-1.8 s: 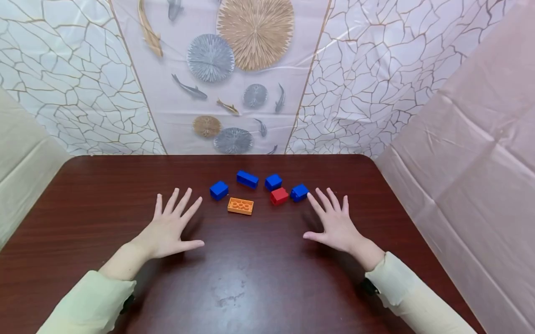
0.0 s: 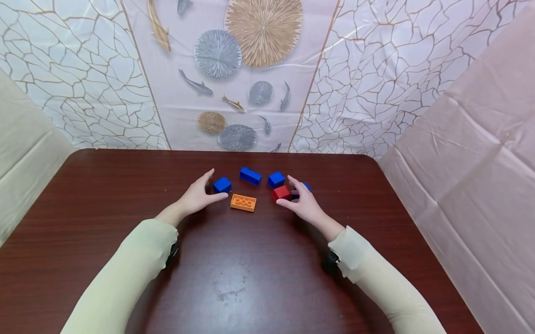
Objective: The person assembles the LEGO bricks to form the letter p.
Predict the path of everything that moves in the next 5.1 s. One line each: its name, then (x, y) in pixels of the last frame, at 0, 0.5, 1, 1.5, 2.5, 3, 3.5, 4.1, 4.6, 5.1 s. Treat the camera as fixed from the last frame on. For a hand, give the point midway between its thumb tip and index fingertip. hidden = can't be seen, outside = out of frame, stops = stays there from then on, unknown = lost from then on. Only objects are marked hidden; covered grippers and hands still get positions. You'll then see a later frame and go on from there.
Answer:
blue square LEGO brick: (222, 186) (222, 185) (216, 189) (210, 191) (224, 209) (240, 221) (245, 225) stops
red square LEGO brick: (281, 193) (276, 194) (272, 198) (278, 196) (291, 192) (291, 191) (291, 192) (290, 190) (273, 194) (257, 205)
left hand: (226, 181) (229, 184) (223, 190) (217, 191) (232, 208) (247, 222) (252, 227) stops
right hand: (288, 187) (280, 193) (278, 198) (284, 196) (293, 191) (292, 190) (291, 191) (290, 189) (276, 190) (259, 202)

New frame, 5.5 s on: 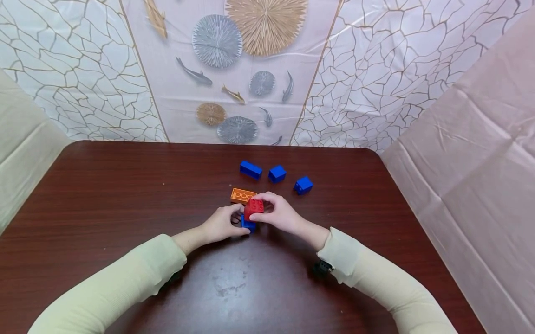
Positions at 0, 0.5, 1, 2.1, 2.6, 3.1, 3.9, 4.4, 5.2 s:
right hand: (256, 207) (252, 212) (252, 213) (250, 217) (255, 210) (256, 212) (256, 211) (259, 202) (256, 198)

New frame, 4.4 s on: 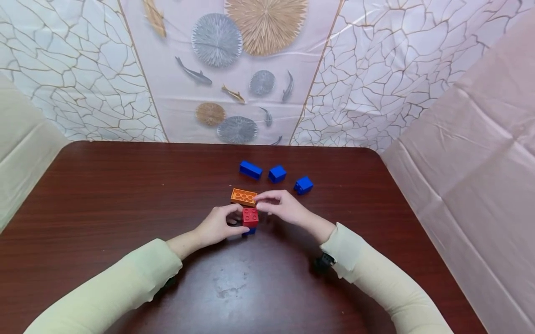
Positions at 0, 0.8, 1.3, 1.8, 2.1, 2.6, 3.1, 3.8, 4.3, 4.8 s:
orange rectangular LEGO brick: (243, 197) (244, 196) (252, 190) (263, 184) (271, 188) (273, 186) (280, 184) (276, 188) (264, 201) (259, 207)
left hand: (254, 222) (254, 223) (254, 223) (254, 224) (254, 223) (254, 222) (256, 219) (260, 213) stops
right hand: (260, 202) (256, 199) (265, 191) (273, 182) (273, 182) (276, 184) (280, 184) (275, 186) (263, 200) (258, 206)

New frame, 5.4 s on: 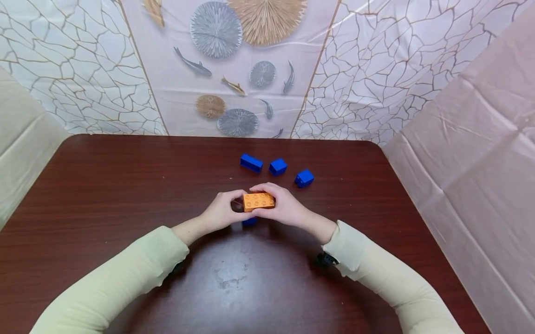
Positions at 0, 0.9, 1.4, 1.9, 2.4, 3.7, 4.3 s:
right hand: (257, 201) (256, 202) (252, 202) (252, 202) (260, 201) (267, 203) (300, 185)

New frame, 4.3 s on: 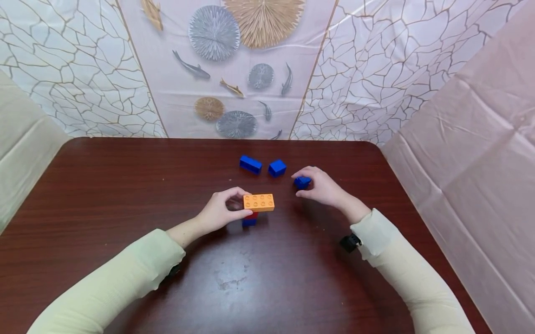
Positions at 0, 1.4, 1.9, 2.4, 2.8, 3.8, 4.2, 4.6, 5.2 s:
blue square LEGO brick: (303, 182) (305, 177) (310, 171) (304, 169) (296, 169) (263, 182) (255, 191) stops
right hand: (299, 185) (308, 176) (315, 170) (309, 167) (301, 167) (267, 180) (259, 188) (258, 191) (257, 195)

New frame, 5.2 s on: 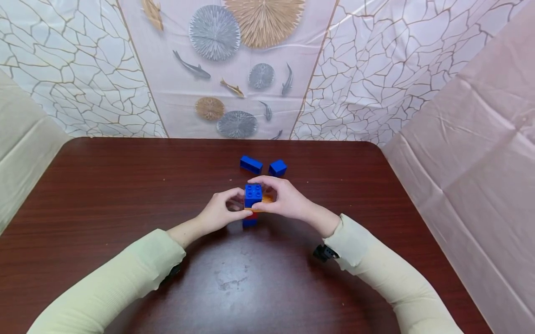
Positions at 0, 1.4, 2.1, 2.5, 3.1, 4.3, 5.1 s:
blue square LEGO brick: (278, 168) (278, 168) (278, 168) (278, 168) (278, 168) (279, 168) (290, 163)
right hand: (257, 195) (259, 193) (263, 194) (263, 195) (284, 163) (284, 168) (292, 161)

